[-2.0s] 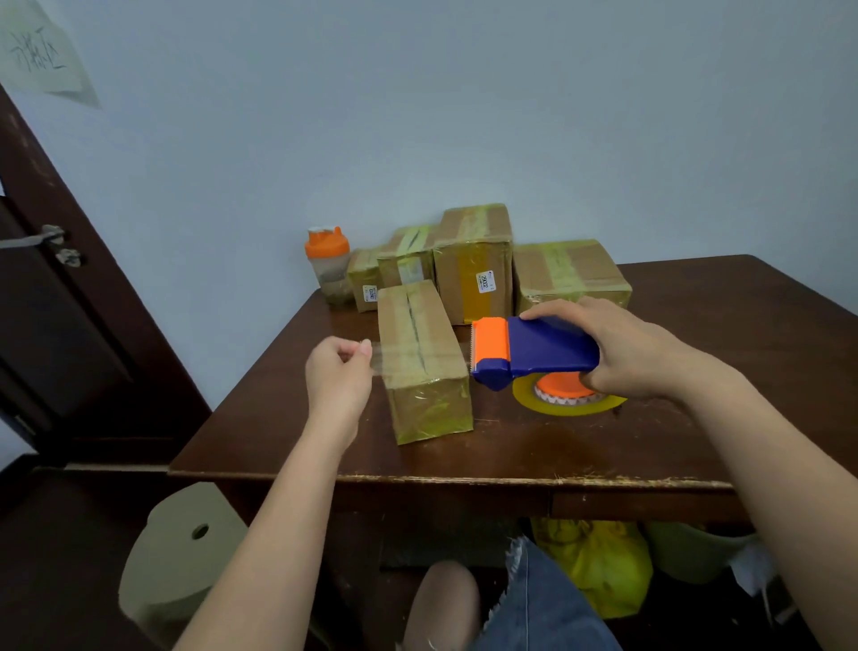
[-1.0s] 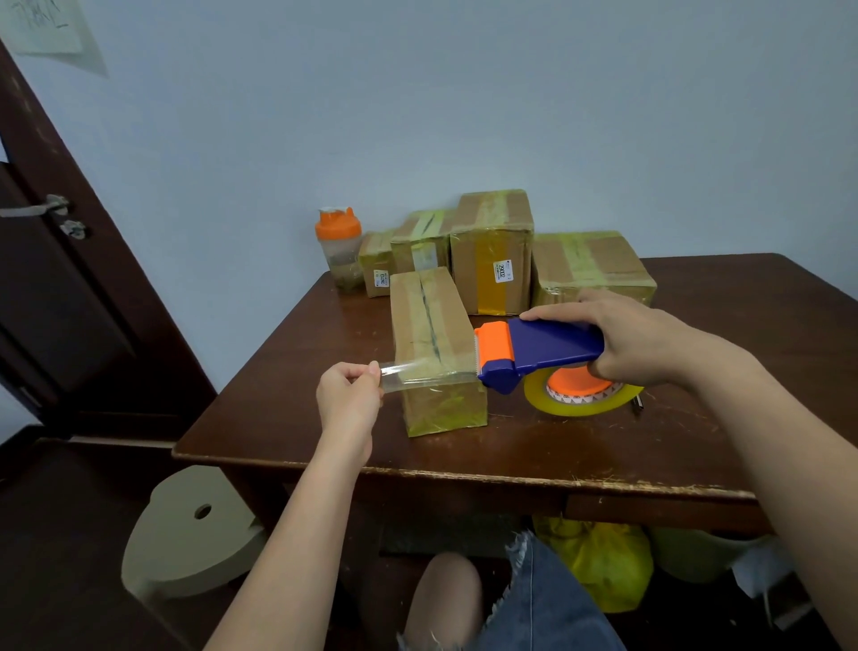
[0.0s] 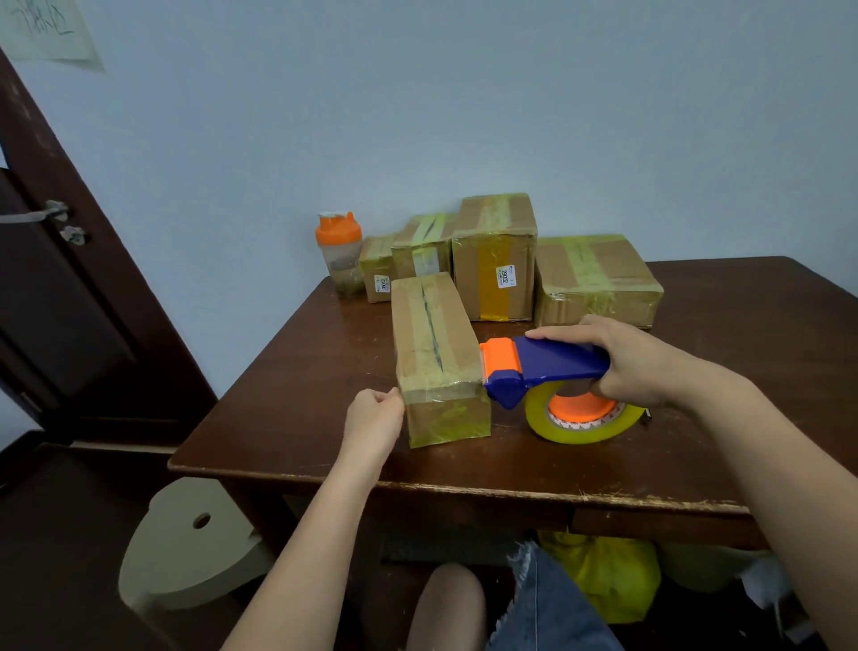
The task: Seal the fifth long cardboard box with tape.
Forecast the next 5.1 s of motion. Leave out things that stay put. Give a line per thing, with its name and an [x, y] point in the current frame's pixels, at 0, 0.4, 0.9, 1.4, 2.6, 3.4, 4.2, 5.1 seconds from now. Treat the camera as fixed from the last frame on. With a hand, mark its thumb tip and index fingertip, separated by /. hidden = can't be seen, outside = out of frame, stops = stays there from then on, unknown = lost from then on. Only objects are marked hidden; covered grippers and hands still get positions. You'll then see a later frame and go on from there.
long cardboard box: [440, 360] [440, 360] [429, 353] [400, 347] [404, 349] [405, 347] [398, 349] [396, 348]
blue and orange tape dispenser with tape roll: [563, 384] [564, 384] [543, 384] [498, 382] [514, 384] [548, 396] [545, 408] [553, 389]
left hand: [393, 386]/[394, 397] [386, 404]/[352, 373] [411, 396]/[425, 368] [367, 402]/[372, 359] [411, 399]/[413, 363] [419, 401]/[415, 362] [407, 399]/[409, 343] [356, 365]/[355, 345]
right hand: [580, 380]/[522, 326] [584, 376]/[522, 326] [565, 379]/[507, 328] [515, 386]/[471, 329] [523, 402]/[482, 328] [544, 380]/[481, 343] [526, 428]/[489, 363] [405, 367]/[438, 340]

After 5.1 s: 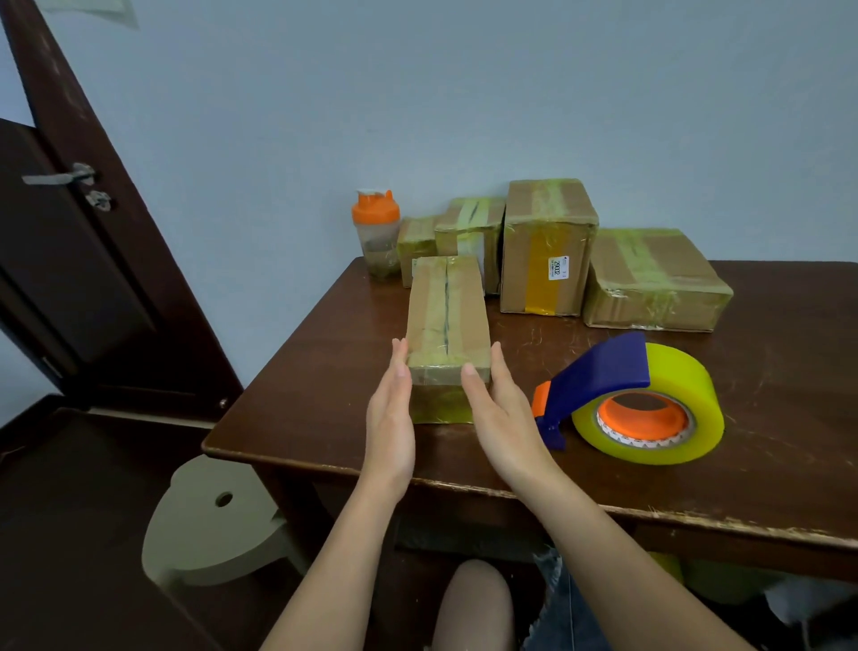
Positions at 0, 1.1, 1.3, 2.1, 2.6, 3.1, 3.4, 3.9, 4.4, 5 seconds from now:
long cardboard box: [448, 340] [425, 348] [425, 348] [426, 345] [431, 346] [434, 347] [432, 347] stops
left hand: [412, 356]/[405, 334] [426, 388]/[426, 363] [427, 389]/[419, 356] [408, 385]/[411, 364] [392, 385]/[415, 365] [405, 397]/[416, 363] [411, 391]/[413, 364] [421, 392]/[415, 363] [421, 388]/[416, 369] [422, 385]/[413, 368]
right hand: [463, 361]/[494, 333] [447, 382]/[438, 354] [444, 384]/[442, 353] [458, 374]/[454, 359] [493, 375]/[450, 351] [482, 392]/[451, 365] [473, 385]/[455, 362] [472, 390]/[456, 361] [439, 387]/[443, 365] [453, 387]/[444, 364]

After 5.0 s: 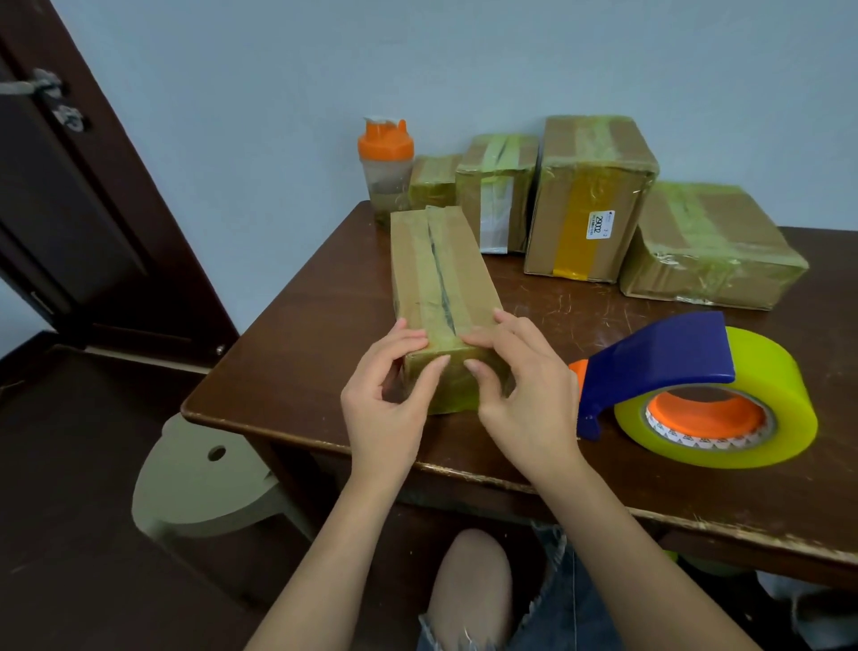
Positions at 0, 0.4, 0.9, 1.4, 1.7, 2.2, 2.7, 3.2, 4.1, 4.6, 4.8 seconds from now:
long cardboard box: [446, 309] [448, 313] [430, 329] [364, 316] [354, 312] [365, 289] [409, 249] [401, 265] [454, 330] [478, 337] [483, 339]
left hand: [436, 359]/[427, 339] [429, 359]/[432, 343] [326, 353]/[342, 319] [287, 366]/[291, 318] [348, 361]/[342, 293] [327, 342]/[346, 305] [384, 346]/[371, 298] [405, 289]/[373, 260] [470, 388]/[459, 356] [445, 369]/[465, 349] [434, 363]/[451, 340]
right hand: [473, 363]/[464, 336] [502, 363]/[470, 334] [492, 346]/[442, 318] [474, 335]/[443, 269] [462, 341]/[442, 272] [446, 314]/[448, 286] [461, 250]/[486, 199] [474, 244]/[483, 232] [479, 393]/[488, 337] [486, 371]/[502, 359] [492, 384]/[498, 348]

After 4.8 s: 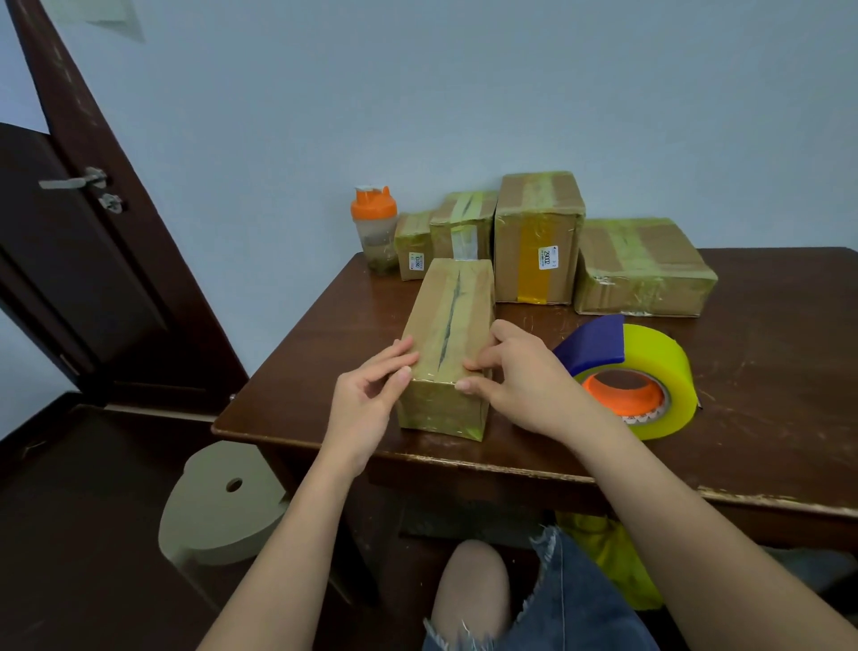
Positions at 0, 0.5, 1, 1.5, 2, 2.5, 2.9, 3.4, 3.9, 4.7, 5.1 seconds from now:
blue and orange tape dispenser with tape roll: [619, 376] [619, 376] [609, 398] [669, 386] [700, 394] [668, 396] [639, 392] [621, 391] [568, 391] [590, 396] [591, 398]
left hand: [409, 369]/[421, 350] [441, 356]/[460, 330] [520, 433]/[545, 426] [545, 405]/[578, 432] [586, 374]/[586, 377] [566, 351]/[564, 349] [542, 325]/[549, 328] [416, 294]/[420, 310] [363, 335]/[373, 351] [357, 327]/[371, 346] [354, 339]/[369, 358]
right hand: [453, 380]/[459, 355] [544, 389]/[532, 320] [593, 362]/[538, 350] [685, 343]/[593, 330] [715, 367]/[630, 331] [666, 403]/[633, 333] [658, 431]/[614, 319] [626, 396]/[575, 315] [573, 380]/[500, 321] [605, 398]/[518, 337] [598, 386]/[511, 340]

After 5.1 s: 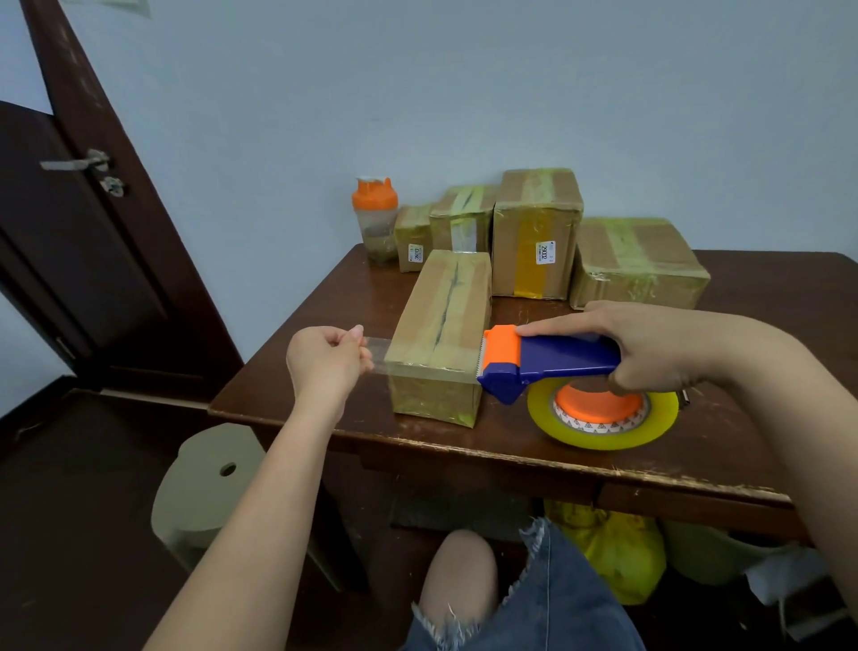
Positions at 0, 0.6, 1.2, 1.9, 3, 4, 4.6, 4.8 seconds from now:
long cardboard box: [440, 338] [440, 338] [440, 338] [445, 336] [412, 323] [408, 320] [412, 319] [415, 320]
blue and orange tape dispenser with tape roll: [581, 384] [571, 390] [566, 391] [568, 392] [500, 377] [495, 376] [534, 378] [548, 380]
left hand: [352, 323]/[367, 342] [371, 346]/[377, 361] [382, 358]/[381, 368] [403, 342]/[417, 332] [383, 336]/[391, 334] [391, 357]/[411, 335] [407, 376]/[417, 340] [416, 378]/[419, 338]
right hand: [588, 373]/[505, 326] [594, 378]/[502, 336] [582, 375]/[495, 335] [583, 378]/[494, 337] [507, 361]/[438, 318] [484, 393]/[444, 319] [538, 405]/[480, 324] [555, 392]/[486, 325]

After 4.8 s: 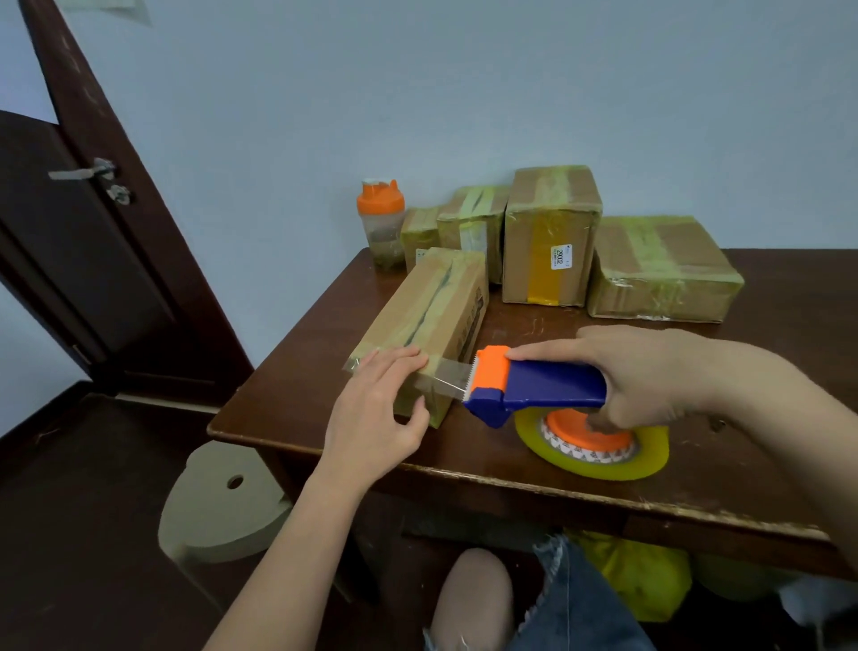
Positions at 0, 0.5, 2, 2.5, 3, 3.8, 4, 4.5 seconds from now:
long cardboard box: [424, 333] [425, 332] [426, 337] [419, 335] [412, 339] [413, 340] [416, 349] [418, 350]
blue and orange tape dispenser with tape roll: [570, 408] [551, 412] [634, 396] stops
left hand: [425, 399]/[427, 355] [424, 389]/[430, 355] [383, 378]/[400, 330] [388, 367]/[369, 336] [367, 330]/[371, 329] [375, 340]/[394, 341] [365, 347]/[397, 355] [400, 381]/[410, 364]
right hand: [576, 419]/[499, 345] [541, 386]/[468, 363] [470, 354]/[462, 333] [437, 371]/[463, 336] [436, 306]/[439, 328] [430, 335]/[431, 330] [447, 340]/[441, 340] [434, 370]/[422, 349]

